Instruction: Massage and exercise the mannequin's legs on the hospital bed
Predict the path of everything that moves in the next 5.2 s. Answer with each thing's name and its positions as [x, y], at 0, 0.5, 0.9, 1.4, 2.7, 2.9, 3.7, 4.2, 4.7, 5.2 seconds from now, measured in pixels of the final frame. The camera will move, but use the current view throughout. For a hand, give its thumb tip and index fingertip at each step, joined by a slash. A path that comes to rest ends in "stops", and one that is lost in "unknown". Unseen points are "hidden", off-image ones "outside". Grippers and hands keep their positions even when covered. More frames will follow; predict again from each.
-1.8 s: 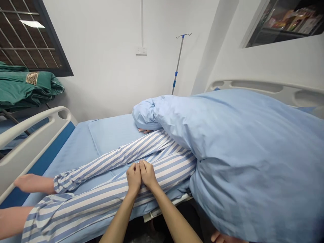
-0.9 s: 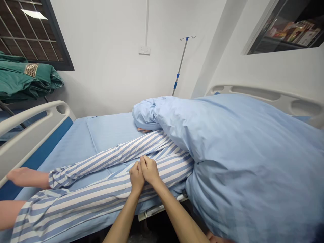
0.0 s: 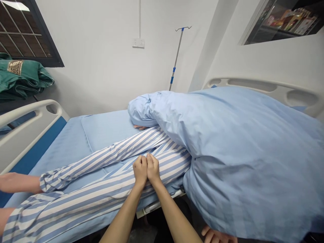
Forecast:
left hand: [144, 156]/[144, 165] [143, 156]/[146, 164] [151, 152]/[152, 161] [151, 155]/[153, 162] [159, 151]/[161, 158] [159, 151]/[161, 158] [166, 148]/[167, 155] [165, 150]/[168, 155] [171, 144]/[172, 152] [169, 147]/[173, 152]
right hand: [148, 154]/[147, 162] [146, 154]/[146, 162] [155, 151]/[153, 158] [155, 150]/[155, 158] [163, 147]/[163, 155] [161, 147]/[164, 155] [170, 146]/[169, 153] [170, 143]/[173, 152] stops

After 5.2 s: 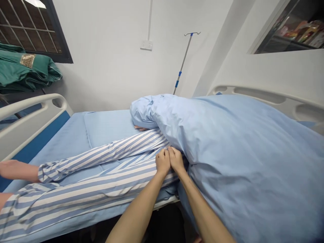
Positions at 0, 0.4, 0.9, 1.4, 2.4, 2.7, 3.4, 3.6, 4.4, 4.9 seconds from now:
left hand: [167, 150]/[170, 156] [168, 152]/[171, 157] [77, 165]/[69, 175] [49, 182]/[45, 193] [45, 185]/[51, 185] [31, 174]/[31, 185] [43, 179]/[47, 185] [44, 181]/[49, 186] [52, 178]/[56, 186] [53, 180]/[54, 189]
right hand: [170, 147]/[170, 154] [172, 149]/[172, 157] [170, 151]/[172, 158] [167, 151]/[170, 158] [41, 179]/[39, 189] [41, 178]/[37, 188] [46, 173]/[42, 183] [44, 176]/[41, 185] [53, 174]/[48, 184] [51, 178]/[51, 187]

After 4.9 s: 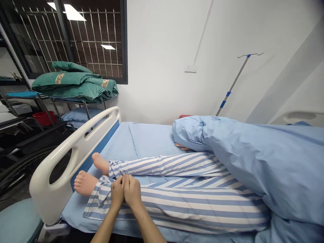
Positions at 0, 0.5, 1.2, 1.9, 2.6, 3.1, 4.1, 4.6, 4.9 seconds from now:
left hand: [125, 177]/[124, 185] [128, 174]/[126, 184] [131, 176]/[131, 184] [136, 172]/[135, 181] [139, 178]/[139, 186] [149, 173]/[147, 182] [152, 180]/[152, 188] [153, 175]/[153, 186] [154, 178]/[157, 188]
right hand: [127, 176]/[124, 183] [131, 175]/[126, 183] [133, 173]/[130, 181] [141, 177]/[136, 185] [142, 178]/[138, 185] [152, 176]/[144, 183] [154, 179]/[150, 187] [158, 177]/[154, 185] [158, 175]/[155, 183]

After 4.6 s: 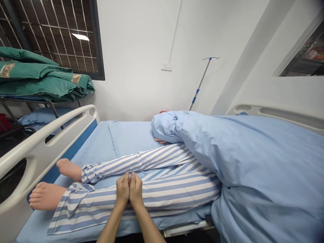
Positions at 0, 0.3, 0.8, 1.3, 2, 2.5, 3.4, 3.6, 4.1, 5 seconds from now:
left hand: [128, 172]/[127, 184] [129, 175]/[133, 185] [133, 175]/[133, 185] [140, 175]/[141, 185] [142, 177]/[145, 185] [149, 172]/[148, 180] [154, 174]/[154, 183] [155, 173]/[155, 182] [157, 177]/[159, 184] [164, 175]/[166, 184]
right hand: [133, 174]/[129, 182] [132, 172]/[130, 180] [136, 176]/[133, 184] [142, 172]/[140, 180] [143, 174]/[141, 182] [150, 172]/[146, 180] [156, 175]/[152, 182] [159, 174]/[156, 182] [160, 174]/[158, 181] [169, 174]/[166, 182]

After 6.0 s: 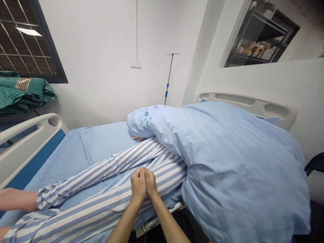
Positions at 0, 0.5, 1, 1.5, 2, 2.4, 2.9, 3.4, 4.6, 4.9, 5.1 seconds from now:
left hand: [143, 168]/[143, 179] [142, 169]/[143, 178] [146, 170]/[147, 179] [150, 165]/[151, 174] [151, 167]/[151, 176] [154, 162]/[155, 171] [155, 164]/[156, 173] [157, 165]/[158, 174] [162, 161]/[164, 168] [166, 159]/[167, 168] [170, 158]/[171, 166]
right hand: [144, 169]/[140, 176] [145, 168]/[143, 176] [149, 167]/[148, 175] [154, 165]/[152, 173] [155, 162]/[155, 171] [158, 164]/[155, 171] [159, 164]/[158, 171] [160, 163]/[160, 170] [165, 161]/[166, 168] [168, 160]/[167, 166] [171, 158]/[169, 164]

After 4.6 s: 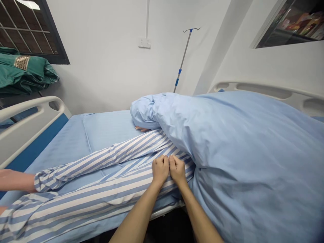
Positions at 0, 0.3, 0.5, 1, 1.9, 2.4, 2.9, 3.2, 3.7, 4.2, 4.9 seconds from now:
left hand: [167, 155]/[169, 164] [172, 154]/[172, 164] [178, 154]/[177, 163] [173, 156]/[176, 165] [81, 172]/[73, 183] [43, 190]/[35, 204] [32, 201]/[26, 216] [34, 200]/[32, 214] [24, 203]/[35, 207] [15, 189]/[18, 205] [38, 193]/[48, 197]
right hand: [170, 156]/[171, 164] [174, 155]/[172, 162] [178, 154]/[175, 160] [177, 151]/[178, 159] [179, 154]/[180, 162] [176, 154]/[179, 163] [172, 155]/[173, 162] [146, 156]/[148, 163] [15, 203]/[17, 215] [33, 190]/[28, 203] [35, 192]/[34, 202]

